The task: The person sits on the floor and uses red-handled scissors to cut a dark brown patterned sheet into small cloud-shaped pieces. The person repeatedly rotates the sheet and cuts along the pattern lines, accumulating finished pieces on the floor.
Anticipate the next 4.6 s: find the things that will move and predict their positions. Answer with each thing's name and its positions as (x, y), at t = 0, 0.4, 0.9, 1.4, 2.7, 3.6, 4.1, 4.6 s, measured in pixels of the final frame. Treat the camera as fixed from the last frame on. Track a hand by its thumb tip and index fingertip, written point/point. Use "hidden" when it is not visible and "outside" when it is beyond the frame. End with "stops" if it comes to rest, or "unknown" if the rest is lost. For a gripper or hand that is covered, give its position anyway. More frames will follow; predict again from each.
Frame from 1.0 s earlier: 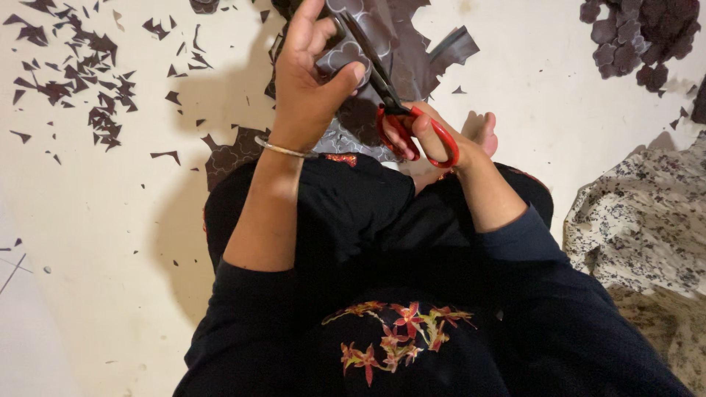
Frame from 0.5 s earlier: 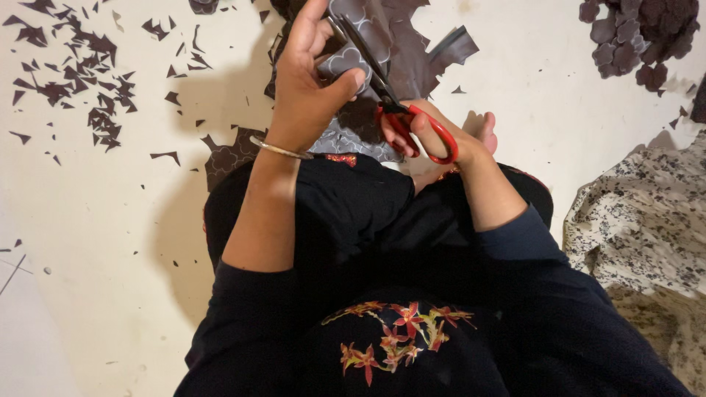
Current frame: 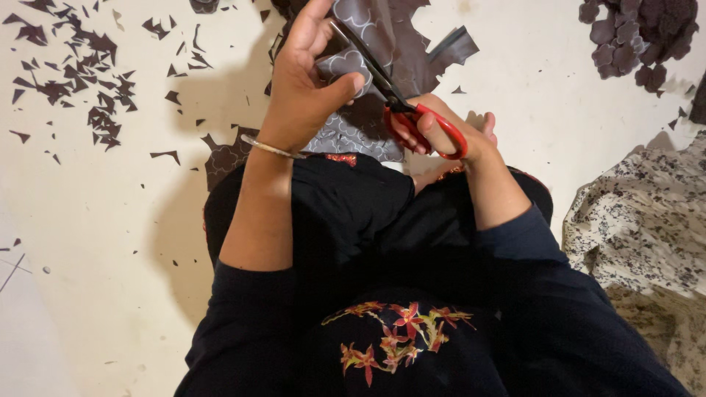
red-handled scissors: (400, 106) (406, 107) (404, 115) (408, 121) (413, 66) (387, 92) (388, 92) (392, 96)
dark brown patterned sheet: (370, 68) (370, 69) (369, 72) (367, 74) (347, 67) stops
small brown cloud-shaped piece: hidden hidden hidden (344, 102) (373, 74) (345, 53) stops
left hand: (361, 80)/outside (360, 91)/outside (358, 110)/(361, 19) (352, 122)/(366, 30) (374, 71)/(372, 68) (357, 56)/(343, 43) stops
right hand: (435, 120)/(417, 140) (446, 118)/(428, 143) (441, 127)/(415, 148) (446, 135)/(435, 154) (394, 87)/(391, 91) (388, 111)/(372, 110) (392, 115)/(374, 110) (410, 114)/(392, 125)

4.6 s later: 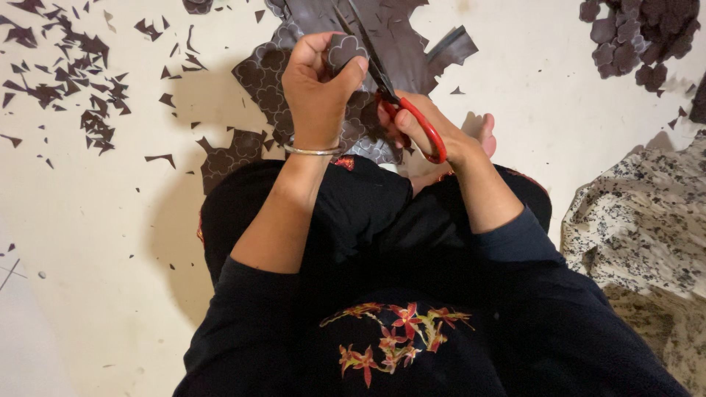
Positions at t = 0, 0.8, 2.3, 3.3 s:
left hand: (360, 59)/(346, 41) (356, 59)/(341, 34) (348, 69)/(356, 64) (355, 54)/(351, 59)
right hand: (408, 116)/(391, 126) (416, 112)/(405, 130) (408, 118)/(390, 108) (410, 114)/(378, 119)

